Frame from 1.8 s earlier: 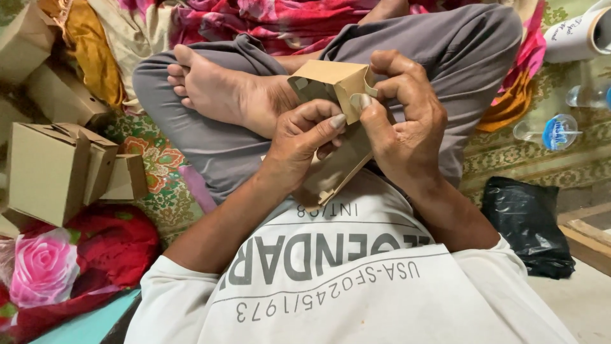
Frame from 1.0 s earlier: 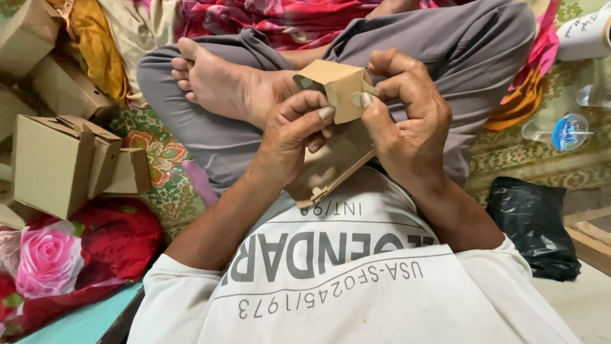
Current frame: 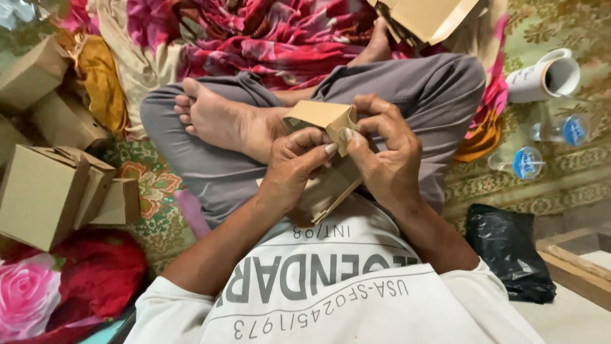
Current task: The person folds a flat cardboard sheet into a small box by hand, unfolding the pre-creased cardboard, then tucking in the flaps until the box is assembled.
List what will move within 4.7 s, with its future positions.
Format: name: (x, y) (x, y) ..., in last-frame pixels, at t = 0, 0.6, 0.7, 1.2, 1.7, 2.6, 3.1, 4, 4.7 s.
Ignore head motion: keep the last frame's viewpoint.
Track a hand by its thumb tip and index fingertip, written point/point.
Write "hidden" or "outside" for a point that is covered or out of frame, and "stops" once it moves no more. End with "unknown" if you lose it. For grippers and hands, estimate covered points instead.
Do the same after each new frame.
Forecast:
brown cardboard folding box: (325, 155) (325, 157) (324, 156) (325, 156) (327, 155) (324, 220) (353, 144) (363, 124) (368, 125)
left hand: (335, 148)/(334, 146) (339, 144)/(335, 143) (340, 145)/(337, 145) (331, 135)/(329, 139) (334, 135)/(331, 137) (327, 197)/(324, 197) (361, 115)/(358, 123) (365, 102)/(364, 111) (363, 105)/(362, 108)
right hand: (348, 130)/(356, 136) (348, 131)/(358, 138) (349, 132)/(358, 139) (345, 135)/(353, 139) (348, 127)/(357, 133) (344, 200)/(342, 199) (397, 112)/(396, 110) (393, 101)/(395, 98) (391, 99)/(389, 98)

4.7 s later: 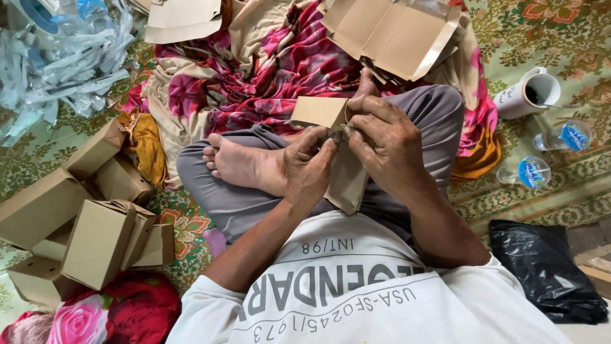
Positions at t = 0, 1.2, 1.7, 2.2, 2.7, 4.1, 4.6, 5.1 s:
brown cardboard folding box: (339, 148) (337, 148) (335, 142) (333, 143) (334, 142) (340, 148) (342, 143) (365, 121)
left hand: (336, 135)/(336, 137) (331, 135)/(335, 133) (334, 130)/(339, 132) (340, 130)/(342, 139) (338, 129)/(339, 137) (347, 137)/(350, 145) (348, 126)/(343, 145) (397, 179)/(383, 187)
right hand: (349, 126)/(346, 125) (347, 125)/(345, 124) (350, 126)/(344, 121) (353, 126)/(345, 122) (352, 126)/(346, 120) (355, 118)/(356, 106) (362, 119)/(358, 108) (397, 98)/(381, 103)

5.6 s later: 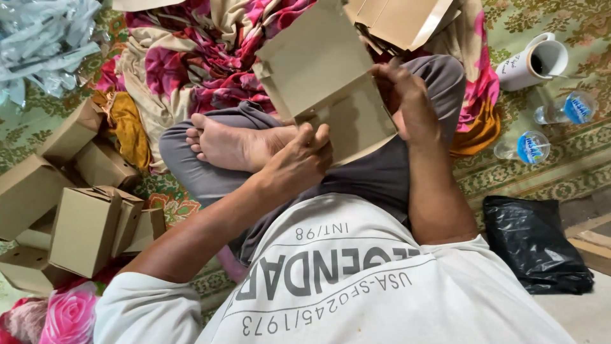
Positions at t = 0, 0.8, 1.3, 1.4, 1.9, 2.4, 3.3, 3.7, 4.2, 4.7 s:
brown cardboard folding box: (327, 91) (337, 72) (324, 120) (326, 121) (326, 98) (321, 94) (325, 99) (332, 107) (342, 108) (345, 110)
left hand: (324, 148)/(310, 152) (287, 110)/(255, 80) (293, 115)/(288, 96) (288, 112)/(295, 101) (297, 117)/(303, 113) (298, 112)/(297, 105) (293, 110)/(306, 109) (289, 107)/(318, 121) (301, 113)/(319, 136) (290, 117)/(306, 132)
right hand: (393, 61)/(371, 70) (358, 88)/(359, 78) (341, 102)/(343, 72) (337, 104)/(344, 74) (360, 71)/(370, 91) (355, 106)/(366, 105) (340, 104)/(356, 88) (295, 146)/(304, 132) (307, 136)/(318, 145) (311, 141)/(321, 148)

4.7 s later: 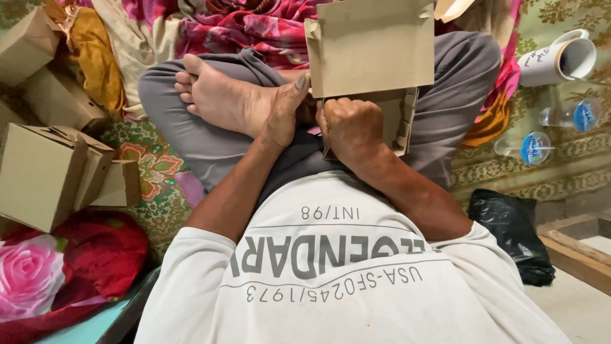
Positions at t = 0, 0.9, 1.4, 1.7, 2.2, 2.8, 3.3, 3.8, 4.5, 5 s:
brown cardboard folding box: (370, 81) (362, 78) (366, 79) (366, 81) (357, 79) (333, 115) (318, 94) (314, 94) (326, 121) (348, 105)
left hand: (307, 79)/(321, 100) (320, 88)/(333, 84) (323, 93)/(333, 85) (323, 91)/(331, 86) (330, 109)/(327, 97) (261, 87)/(294, 75) (264, 91)/(279, 94) (269, 89)/(276, 83) (271, 97)/(255, 54) (339, 109)/(330, 111)
right hand: (323, 111)/(334, 121) (412, 51)/(425, 40) (427, 12)/(427, 17) (434, 19)/(431, 8) outside (298, 48)/(284, 41) (285, 176)/(292, 123) (297, 156)/(295, 150) (371, 140)/(367, 117) (376, 130)/(375, 104)

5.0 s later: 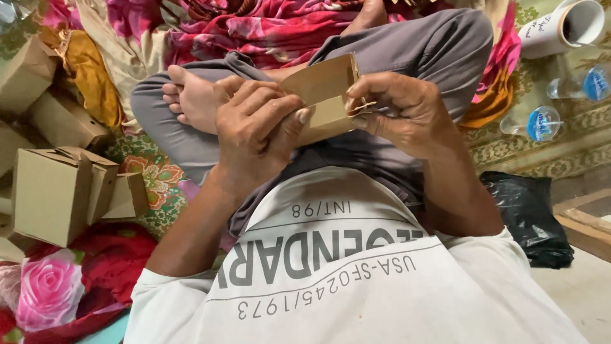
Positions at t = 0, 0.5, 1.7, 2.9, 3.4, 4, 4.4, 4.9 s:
brown cardboard folding box: (320, 100) (322, 101) (317, 102) (335, 93) (350, 90) (337, 100) (337, 103) (342, 91)
left hand: (306, 107)/(300, 109) (303, 105)/(296, 106) (279, 121)/(267, 97) (292, 115)/(278, 94) (323, 107)/(317, 83) (302, 106)/(287, 81) (297, 104)/(287, 84) (303, 124)/(299, 110)
right hand: (355, 123)/(350, 96) (365, 102)/(356, 83) (366, 90)/(359, 69) (406, 74)/(391, 65) (411, 71)/(396, 60) (381, 74)/(396, 53) (372, 92)/(378, 79) (385, 104)/(389, 93)

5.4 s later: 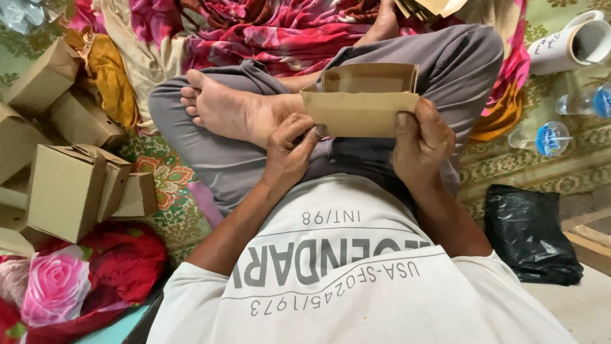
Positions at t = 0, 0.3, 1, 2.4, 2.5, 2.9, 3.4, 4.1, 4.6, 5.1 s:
brown cardboard folding box: (361, 103) (366, 107) (362, 117) (358, 117) (358, 118) (358, 121) (358, 109) (358, 101) (362, 107) (371, 89)
left hand: (321, 127)/(323, 127) (321, 121)/(313, 94) (325, 120)/(322, 99) (333, 90)/(321, 80) (332, 94)/(324, 83) (333, 111)/(326, 90) (332, 114)/(322, 87) (330, 117)/(314, 86) (330, 119)/(325, 87) (335, 118)/(327, 83)
right hand: (403, 114)/(411, 100) (410, 104)/(437, 76) (383, 99)/(386, 88) (392, 90)/(398, 80) (394, 91)/(397, 81) (391, 96)/(393, 93) (387, 103)/(413, 78) (396, 93)/(405, 80) (393, 102)/(404, 90) (382, 95)/(395, 84)

